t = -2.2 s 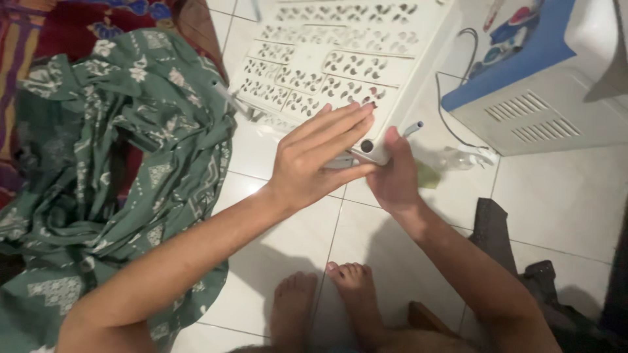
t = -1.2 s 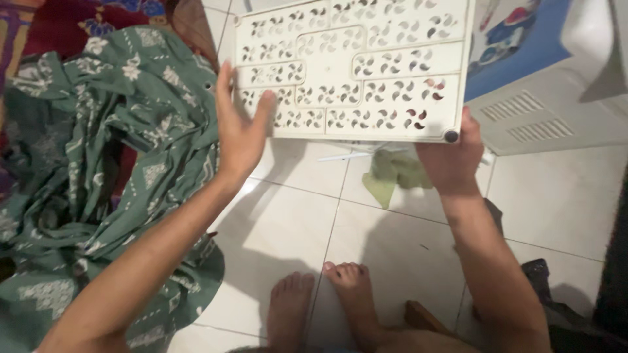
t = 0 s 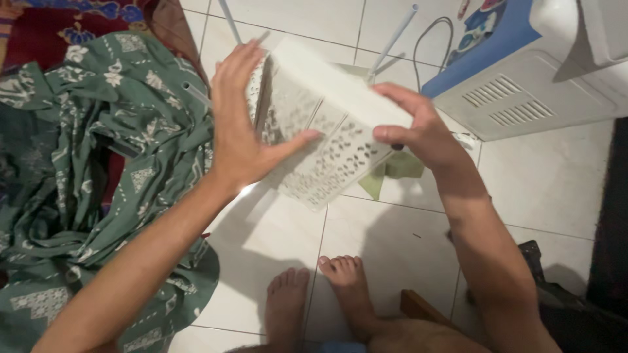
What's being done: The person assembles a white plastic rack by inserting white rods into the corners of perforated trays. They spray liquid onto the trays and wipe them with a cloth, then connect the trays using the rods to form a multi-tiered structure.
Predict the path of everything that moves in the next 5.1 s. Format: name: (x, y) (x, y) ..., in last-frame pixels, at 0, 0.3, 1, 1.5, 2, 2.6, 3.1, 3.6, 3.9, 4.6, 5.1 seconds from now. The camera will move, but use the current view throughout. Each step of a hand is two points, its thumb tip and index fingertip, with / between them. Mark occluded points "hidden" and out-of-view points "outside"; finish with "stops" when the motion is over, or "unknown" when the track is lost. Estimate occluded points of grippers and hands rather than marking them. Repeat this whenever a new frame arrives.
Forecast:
white perforated plastic tray: (324, 127) (302, 165) (272, 188) (288, 199) (282, 182) (274, 130) (272, 110) stops
white perforated plastic tray: (353, 76) (353, 76) (353, 76) (353, 76) (353, 76) (353, 76) (330, 30) (334, 25) (329, 29) (358, 35) (362, 42)
white plastic rod: (386, 116) (386, 116) (386, 116) (386, 116) (386, 116) (386, 116) (381, 56) (380, 62) (376, 60) (362, 74) (369, 76)
white plastic rod: (392, 42) (392, 42) (392, 42) (392, 42) (392, 42) (392, 42) (392, 42) (392, 42) (392, 42) (436, 18) (448, 41)
left hand: (310, 137)/(255, 60) (316, 163)/(282, 127) (303, 186)/(295, 137) (320, 197)/(305, 147) (306, 252)/(322, 243) (254, 202)/(272, 191) (338, 125)/(337, 88) (333, 115)/(345, 87) (332, 113)/(345, 85) (328, 115)/(344, 86) (328, 111)/(348, 82)
right hand: (376, 132)/(366, 96) (347, 107)/(340, 108) (333, 147)/(333, 136) (346, 151)/(343, 144) (378, 127)/(394, 104) (360, 116)/(369, 90) (362, 84)/(361, 78) (352, 77)/(366, 95) (356, 82)/(359, 90) (344, 87)/(346, 92) (352, 91)/(358, 91)

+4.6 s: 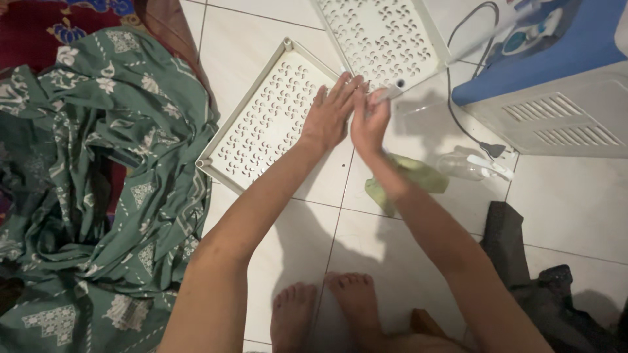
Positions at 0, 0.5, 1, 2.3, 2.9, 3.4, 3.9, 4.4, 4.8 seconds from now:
white perforated plastic tray: (278, 118) (278, 118) (278, 118) (265, 127) (293, 160) (280, 114) (268, 98) (269, 89) (269, 89)
white perforated plastic tray: (381, 34) (384, 38) (396, 47) (396, 47) (396, 47) (405, 56) (388, 67) (388, 73) (388, 73)
white plastic rod: (385, 93) (390, 91) (401, 50) (358, 101) (412, 175) (314, 202) (249, 190) (185, 133) (185, 133)
white plastic rod: (491, 37) (494, 47) (505, 59) (505, 59) (505, 59) (518, 62) (484, 92) (475, 105) (456, 100)
left hand: (342, 117)/(361, 85) (341, 112)/(365, 81) (341, 111)/(364, 80) (329, 137)/(341, 112) (308, 190)/(322, 183) (281, 174)/(284, 138) (272, 184)/(272, 157) (288, 175)/(277, 161) (378, 146)/(388, 113)
right hand: (361, 91)/(363, 95) (370, 94)/(376, 93) (379, 63)/(379, 77) (345, 107)/(348, 103) (375, 160)/(382, 165) (384, 127)/(386, 111) (376, 135)/(365, 122) (367, 144)/(370, 127) (430, 105)/(421, 110)

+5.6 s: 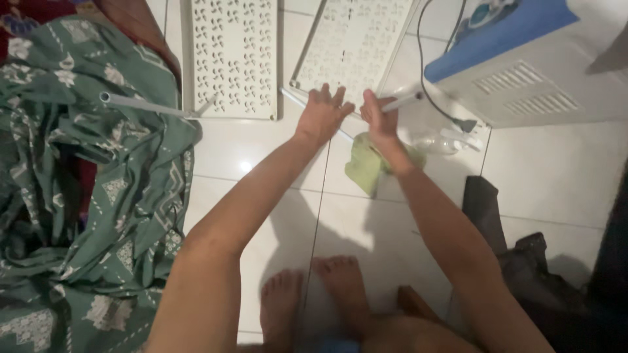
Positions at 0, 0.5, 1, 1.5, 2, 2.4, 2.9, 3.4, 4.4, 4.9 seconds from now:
white perforated plastic tray: (233, 51) (233, 51) (223, 60) (224, 59) (232, 51) (248, 55) (233, 56) (259, 66) stops
white perforated plastic tray: (353, 44) (357, 48) (357, 48) (357, 48) (366, 30) (383, 40) stops
white plastic rod: (145, 106) (145, 106) (145, 106) (145, 106) (133, 69) (140, 36) hidden hidden hidden hidden
white plastic rod: (394, 103) (362, 59) (316, 70) (278, 103) (266, 98) (186, 109) (157, 91) (130, 62) (112, 57) (112, 57)
white plastic rod: (314, 111) (314, 111) (314, 111) (314, 111) (314, 111) (314, 111) (309, 99) (412, 67) (355, 97) (337, 113)
left hand: (338, 115)/(348, 105) (304, 134)/(307, 104) (257, 119)/(262, 116) (266, 124)/(269, 108) (278, 113)/(274, 98) (225, 127)/(229, 111) (263, 130)/(263, 104) (274, 119)/(270, 100) (295, 118)/(295, 108) (294, 117)/(295, 106)
right hand: (374, 87)/(378, 107) (353, 86)/(350, 80) (293, 89)/(296, 81) (273, 115)/(279, 108) (365, 88)/(352, 72) (340, 92)/(332, 71) (332, 108)/(333, 99) (416, 66)/(407, 60) (347, 100)/(352, 92) (330, 112)/(334, 106)

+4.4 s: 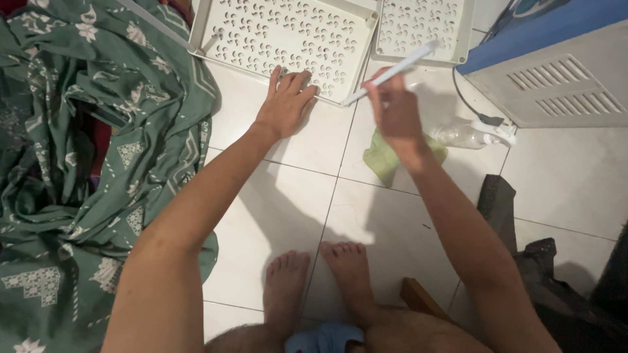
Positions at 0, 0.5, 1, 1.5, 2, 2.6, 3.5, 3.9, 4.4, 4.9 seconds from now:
white perforated plastic tray: (285, 41) (286, 39) (284, 38) (283, 41) (285, 39) (284, 43) (283, 46) (283, 34) (272, 20) (266, 18)
white perforated plastic tray: (422, 24) (422, 24) (422, 24) (422, 24) (422, 24) (422, 24) (422, 24) (422, 24) (420, 12) (369, 75)
white plastic rod: (391, 73) (374, 85) (360, 96) (361, 100) (313, 48) (435, 70) (356, 101) (355, 98) (216, 82) (186, 66)
left hand: (313, 103)/(314, 93) (312, 102)/(314, 90) (313, 107)/(315, 88) (343, 119)/(349, 80) (340, 116)/(343, 85) (340, 119)/(346, 80) (340, 119)/(347, 81) (346, 119)/(351, 92) (251, 106)/(247, 77) (325, 107)/(296, 58)
right hand: (369, 85)/(376, 77) (352, 96)/(356, 90) (345, 100)/(350, 90) (359, 89)/(366, 111) (322, 81)/(326, 77) (421, 53)/(404, 79) (344, 96)/(347, 110) (335, 95)/(339, 101) (407, 79)/(399, 62) (344, 161)/(337, 152)

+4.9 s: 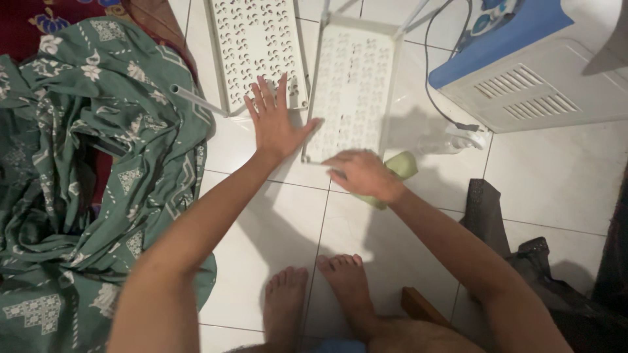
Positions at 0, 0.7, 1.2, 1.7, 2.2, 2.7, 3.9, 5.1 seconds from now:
white perforated plastic tray: (257, 47) (257, 47) (257, 47) (257, 47) (257, 47) (257, 47) (257, 47) (259, 60)
white perforated plastic tray: (351, 93) (340, 124) (337, 140) (337, 138) (338, 136) (342, 134) (340, 128) (364, 47)
white plastic rod: (199, 101) (199, 101) (199, 101) (199, 101) (199, 101) (199, 101) (199, 101) (186, 115)
white plastic rod: (414, 14) (419, 26) (402, 46) (403, 46) (403, 46) (402, 43) (430, 18) (409, 34)
white plastic rod: (326, 10) (310, 10) (310, 10) (310, 10) (310, 10) (310, 10) (310, 10) hidden
left hand: (315, 123)/(286, 81) (305, 134)/(293, 92) (352, 146)/(361, 95) (348, 148)/(360, 97) (349, 148)/(360, 95) (352, 147)/(361, 95) (349, 148)/(362, 96) (292, 133)/(294, 124)
right hand: (334, 172)/(327, 165) (394, 23)/(387, 50) (377, 36)/(377, 63) (383, 39)/(375, 65) (378, 44)/(377, 63) (370, 44)/(380, 66) (383, 14)/(400, 47) (392, 46)/(382, 49)

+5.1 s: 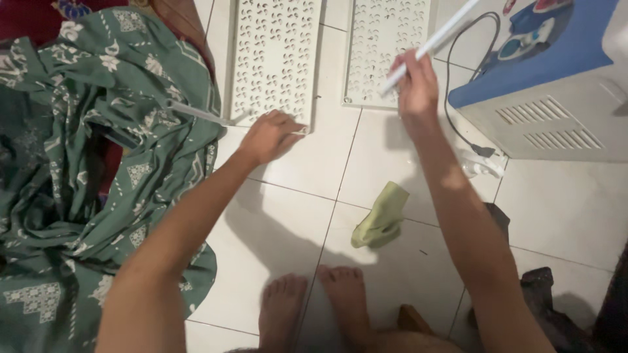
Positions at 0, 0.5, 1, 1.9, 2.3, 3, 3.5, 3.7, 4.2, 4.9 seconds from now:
white perforated plastic tray: (274, 59) (286, 65) (288, 73) (290, 63) (288, 72) (285, 64) (286, 69) (285, 68) (283, 57) (266, 50)
white perforated plastic tray: (386, 47) (386, 47) (386, 47) (386, 47) (386, 47) (386, 47) (386, 47) (386, 47) (386, 47) (375, 86)
white plastic rod: (196, 113) (229, 129) (237, 128) (237, 128) (237, 128) (237, 128) (237, 128) (237, 128) (237, 128) (174, 78)
white plastic rod: (430, 46) (402, 72) (370, 95) (342, 118) (346, 119) (342, 116) (341, 113) (341, 111) (346, 111) (279, 103)
left hand: (300, 136)/(303, 127) (321, 137)/(328, 129) (323, 138)/(328, 129) (323, 138)/(324, 131) (330, 136)/(331, 123) (331, 133)/(332, 122) (330, 134)/(332, 122) (329, 132)/(332, 119) (367, 117)/(355, 109) (310, 98)/(290, 114)
right hand: (412, 57)/(400, 58) (366, 94)/(372, 81) (340, 120)/(346, 110) (333, 120)/(337, 118) (348, 96)/(366, 124) (351, 86)/(351, 115) (352, 95)/(370, 118) (348, 102)/(372, 118) (353, 84)/(349, 107) (350, 161)/(341, 149)

